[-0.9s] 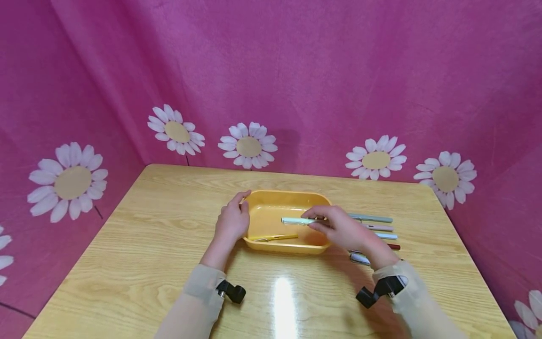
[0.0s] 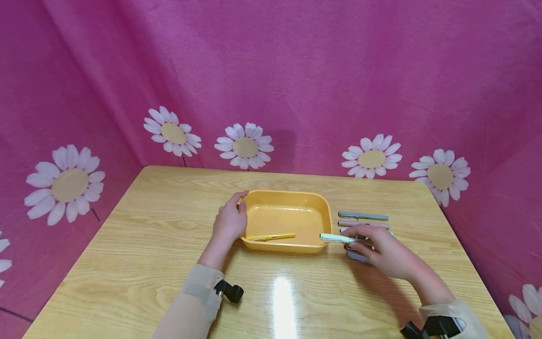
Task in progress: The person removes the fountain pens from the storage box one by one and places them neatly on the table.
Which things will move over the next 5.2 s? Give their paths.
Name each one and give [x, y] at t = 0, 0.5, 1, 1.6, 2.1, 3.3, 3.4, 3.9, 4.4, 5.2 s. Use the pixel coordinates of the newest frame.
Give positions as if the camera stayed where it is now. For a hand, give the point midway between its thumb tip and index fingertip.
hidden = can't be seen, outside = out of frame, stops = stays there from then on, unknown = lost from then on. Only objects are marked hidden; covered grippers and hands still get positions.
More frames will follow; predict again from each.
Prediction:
mint green fountain pen: [346, 239] [357, 254] [370, 270] stops
right hand: [344, 239] [357, 253] [367, 267] [372, 267] [373, 267] [335, 238] [326, 233] [291, 224] [274, 226] [279, 228]

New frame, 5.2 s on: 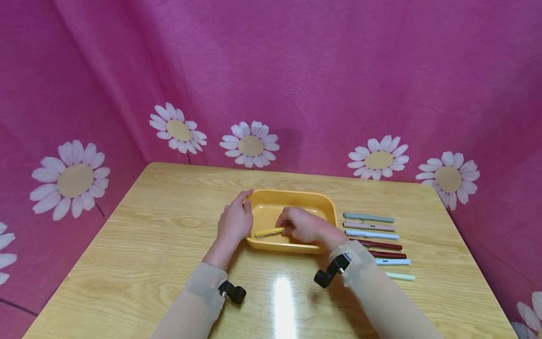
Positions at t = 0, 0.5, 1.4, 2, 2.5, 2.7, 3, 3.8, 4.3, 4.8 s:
yellow fountain pen: [278, 231] [287, 219] [316, 228] [349, 259] [371, 279] [376, 282] [382, 286] stops
right hand: [284, 228] [292, 219] [322, 230] [351, 259] [371, 277] [376, 280] [381, 283] [385, 280] stops

